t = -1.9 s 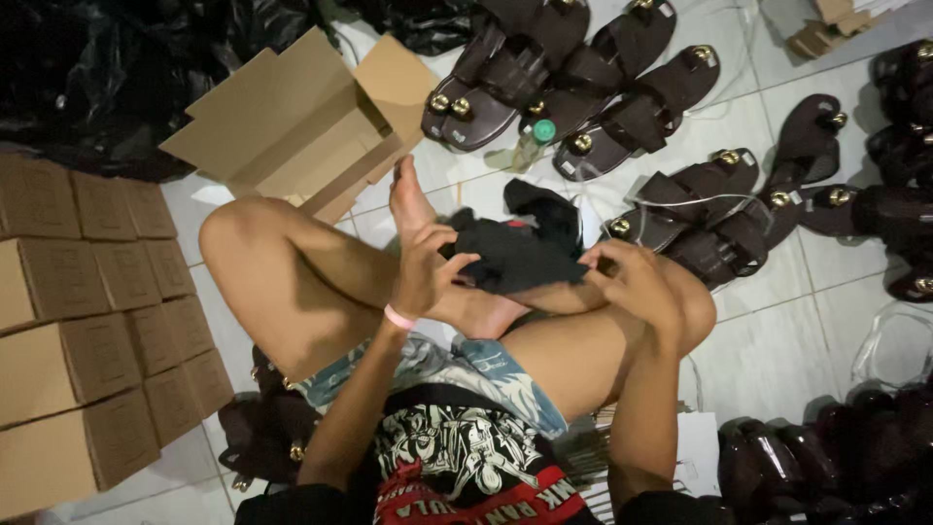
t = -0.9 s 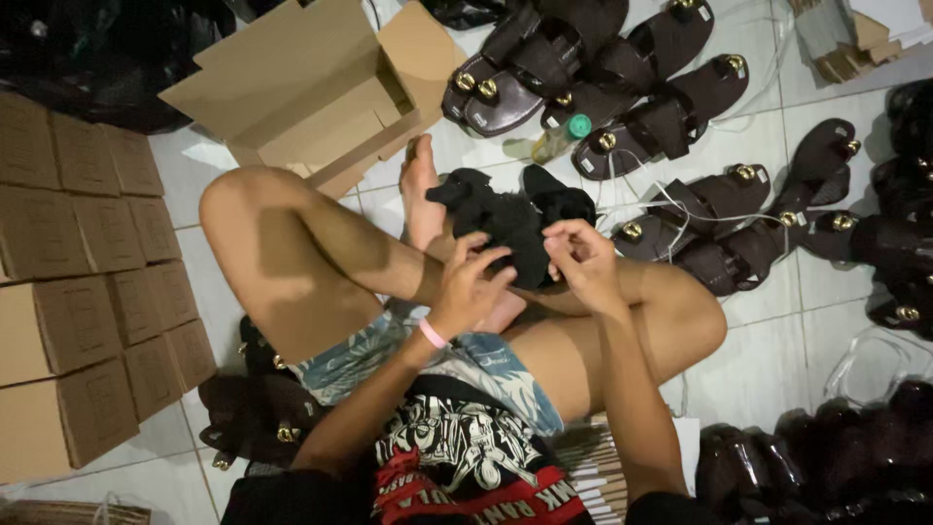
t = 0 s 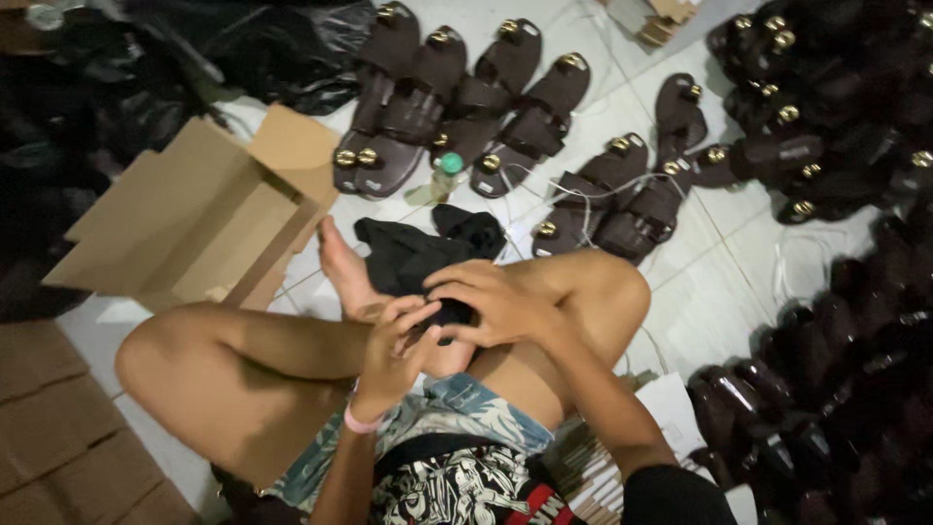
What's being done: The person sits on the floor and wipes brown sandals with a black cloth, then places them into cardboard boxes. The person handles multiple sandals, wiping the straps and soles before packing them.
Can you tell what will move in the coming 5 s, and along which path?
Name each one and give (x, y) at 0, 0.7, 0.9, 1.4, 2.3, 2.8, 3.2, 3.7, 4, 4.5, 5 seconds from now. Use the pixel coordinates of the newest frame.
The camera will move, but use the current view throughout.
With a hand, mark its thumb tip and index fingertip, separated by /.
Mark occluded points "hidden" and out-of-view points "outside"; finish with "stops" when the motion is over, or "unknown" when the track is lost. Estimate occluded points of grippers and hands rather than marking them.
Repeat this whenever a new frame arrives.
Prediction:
black cloth: (426, 262) (446, 258) (443, 266) (465, 270) (451, 249) (425, 228) (438, 225) (483, 207) (480, 209) (444, 227) (440, 223)
clear bottle with green cap: (445, 178) (445, 178) (445, 178) (445, 178) (445, 178) (447, 176) (465, 162) (588, 141) (543, 140) (412, 175) (368, 186)
brown sandal with gold toe ring: (426, 90) (426, 90) (426, 90) (426, 90) (426, 90) (426, 90) (426, 90) (426, 90) (410, 70) (326, 237) (387, 296)
brown sandal with gold toe ring: (394, 149) (394, 149) (394, 149) (394, 149) (394, 149) (394, 149) (394, 149) (398, 145) (385, 138) (342, 320) (361, 440)
left hand: (439, 329)/(436, 299) (444, 331)/(437, 322) (445, 338)/(440, 325) (445, 320)/(449, 309) (470, 305)/(464, 281) (336, 201)/(331, 199) (397, 161)/(361, 122) (432, 173)/(373, 96) (423, 166)/(362, 103) (401, 356)/(301, 322) (378, 518)/(312, 427)
right hand: (445, 333)/(439, 298) (457, 340)/(458, 308) (446, 334)/(447, 332) (503, 312)/(487, 293) (489, 199)/(501, 205) (441, 179)/(451, 163) (466, 155)/(486, 145) (534, 169)/(575, 142) (596, 147)/(581, 158) (422, 167)/(435, 154) (437, 183)/(447, 179)

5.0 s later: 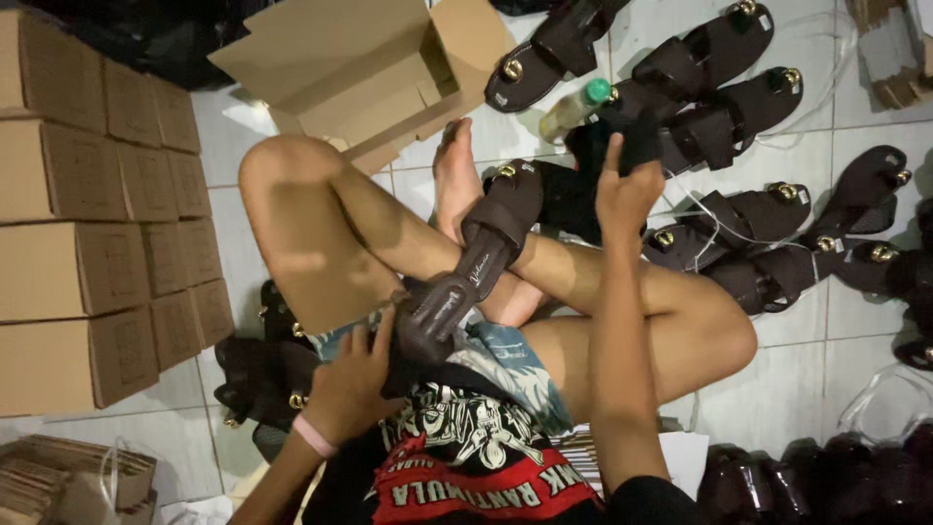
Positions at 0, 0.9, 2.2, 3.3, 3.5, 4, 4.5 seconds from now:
black cloth: (590, 178) (587, 181) (560, 200) (569, 210) (574, 212) (571, 210) (608, 230)
brown sandal with gold toe ring: (500, 222) (511, 202) (463, 138) (516, 154) (514, 157) (517, 164) (525, 205)
brown sandal with gold toe ring: (420, 338) (445, 322) stops
left hand: (407, 412)/(388, 304) (499, 253)/(493, 226) (419, 207)/(475, 184) (466, 213)/(479, 178) (460, 215)/(484, 181) (505, 241)/(489, 181) (484, 255)/(498, 238)
right hand: (615, 136)/(624, 137) (587, 185)/(601, 172) (501, 242)/(506, 221) (497, 252)/(513, 255) (488, 271)/(502, 263) (513, 254)/(528, 265) (600, 246)/(593, 238)

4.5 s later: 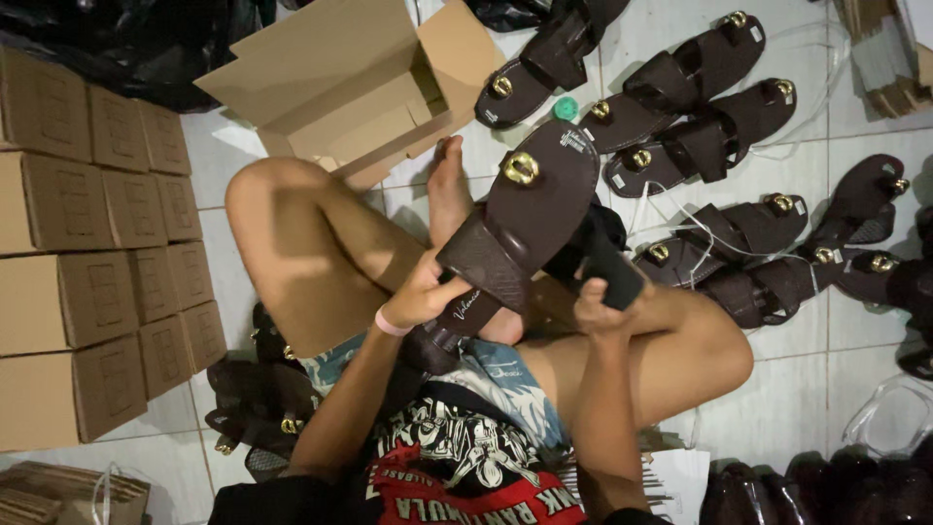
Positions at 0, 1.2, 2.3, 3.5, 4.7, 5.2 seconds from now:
black cloth: (598, 255) (593, 240) (595, 225) (573, 229) (542, 236) (592, 235)
brown sandal with gold toe ring: (513, 230) (501, 246) (530, 261) (433, 245) (404, 262) (404, 262)
brown sandal with gold toe ring: (415, 362) (415, 362) (415, 362) (415, 362) (478, 312) (505, 179)
left hand: (473, 281)/(487, 263) (461, 283)/(475, 253) (487, 301)/(492, 274) (385, 283)/(394, 240) (452, 312)/(468, 295) (433, 200)/(396, 164)
right hand: (589, 273)/(583, 262) (553, 272)/(576, 272) (538, 265)/(553, 261) (596, 236)/(618, 254) (539, 296)/(541, 276) (542, 269)/(556, 235)

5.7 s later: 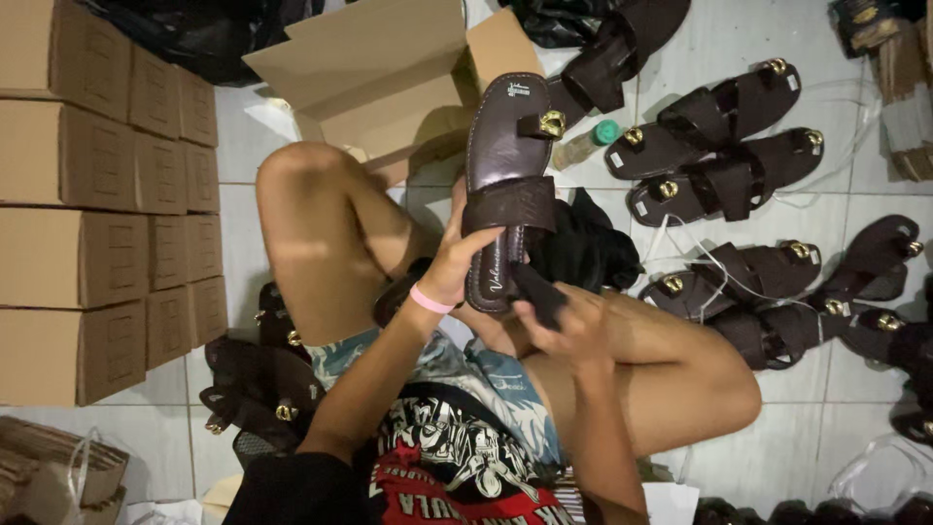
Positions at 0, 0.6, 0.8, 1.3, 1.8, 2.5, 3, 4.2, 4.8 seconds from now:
black cloth: (580, 255) (576, 260) (574, 256) (600, 249) (607, 252) (601, 262) (596, 262) (581, 244) (559, 247)
brown sandal with gold toe ring: (510, 193) (510, 199) (500, 190) (538, 224) (544, 226) (517, 232) (533, 255) (369, 229) (291, 370)
left hand: (495, 233)/(485, 175) (459, 191)/(512, 188) (441, 181)/(512, 197) (493, 237)/(515, 208) (513, 277)/(510, 225) (495, 264)/(499, 218) (512, 303)/(520, 233) (363, 246)/(350, 213) (279, 417)/(213, 393)
right hand: (522, 299)/(540, 285) (512, 309)/(525, 296) (507, 324)/(521, 316) (510, 282)/(552, 290) (526, 300)/(541, 297) (558, 314)/(566, 308) (550, 293)/(578, 292) (619, 252)/(616, 253) (580, 244)/(576, 253)

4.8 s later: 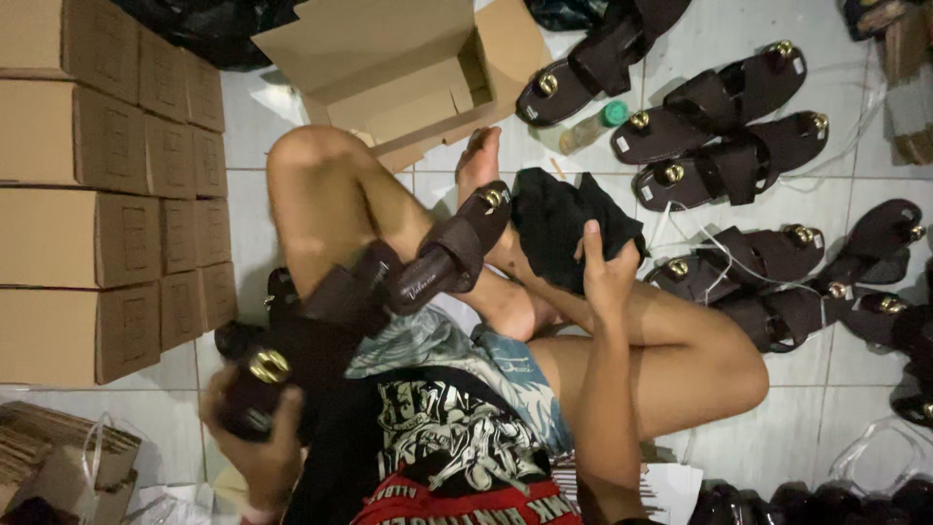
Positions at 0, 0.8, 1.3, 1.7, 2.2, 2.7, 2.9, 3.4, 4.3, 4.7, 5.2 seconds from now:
black cloth: (569, 226) (576, 227) (585, 210) (578, 205) (586, 210) (646, 234) (668, 235) (653, 214) (631, 212) (603, 215) (615, 235)
clear bottle with green cap: (593, 127) (593, 127) (593, 127) (596, 121) (634, 149) (776, 279) (750, 235) (727, 175) (585, 148) stops
brown sandal with gold toe ring: (452, 248) (475, 256) (456, 282) (259, 405) (266, 346) stops
brown sandal with gold toe ring: (306, 347) (280, 371) (280, 371) hidden hidden hidden hidden hidden hidden hidden hidden
brown sandal with gold toe ring: (630, 32) (630, 32) (630, 32) (630, 32) (630, 32) (630, 32) (665, 1) (660, 19) (533, 242) (506, 173) (548, 162)
brown sandal with gold toe ring: (563, 85) (563, 85) (563, 85) (563, 85) (563, 85) (594, 73) (591, 72) (586, 121) (480, 330) (476, 314) (476, 314)
left hand: (296, 391)/(233, 367) (456, 331)/(426, 251) (400, 335)/(428, 293) (258, 430)/(257, 388) (303, 340)/(282, 290) (598, 89)/(579, 15) (611, 83)/(598, 25) (590, 144)/(608, 80) (523, 258)/(515, 221) (467, 169)/(455, 132) (525, 196)/(506, 134)
right hand: (590, 223)/(586, 232) (594, 222)/(592, 234) (602, 144)/(638, 130) (589, 120)/(615, 107) (686, 136)/(685, 155) (803, 291)/(790, 260) (815, 271)/(822, 276) (766, 201)/(766, 192) (623, 149)/(636, 158) (650, 187)/(638, 199) (563, 247)/(594, 218)

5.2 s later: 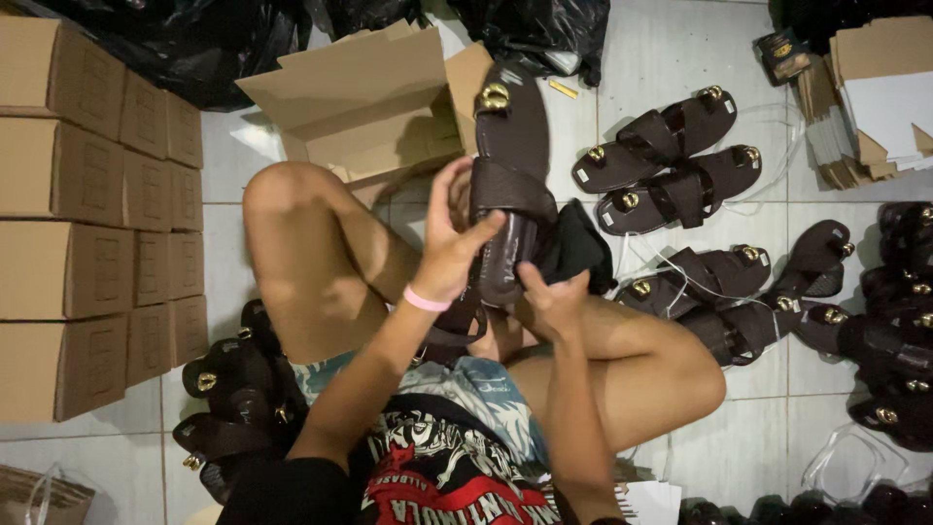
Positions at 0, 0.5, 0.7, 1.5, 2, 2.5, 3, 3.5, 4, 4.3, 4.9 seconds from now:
black cloth: (576, 251) (570, 254) (577, 259) (575, 262) (582, 261) (594, 249) (594, 242) (598, 235) (562, 243) (567, 247) (557, 247)
brown sandal with gold toe ring: (509, 182) (489, 198) (494, 221) (518, 250) (519, 251) (514, 263) (522, 276) (519, 256) (491, 199) (497, 195) (483, 189)
left hand: (490, 212)/(471, 160) (409, 218)/(507, 193) (422, 256)/(502, 233) (462, 288)/(492, 265) (467, 284)/(502, 279) (464, 289)/(495, 294) (476, 305)/(506, 268) (491, 248)/(529, 258) (441, 204)/(471, 180) (447, 211)/(478, 185) (434, 216)/(489, 194)
right hand: (529, 264)/(556, 237) (509, 287)/(525, 267) (553, 288)/(554, 282) (519, 331)/(564, 308) (551, 296)/(595, 294) (569, 264)/(600, 258) (586, 250)/(605, 253) (581, 233)/(605, 240) (499, 281)/(535, 288) (504, 280)/(535, 280) (476, 295)/(507, 286)

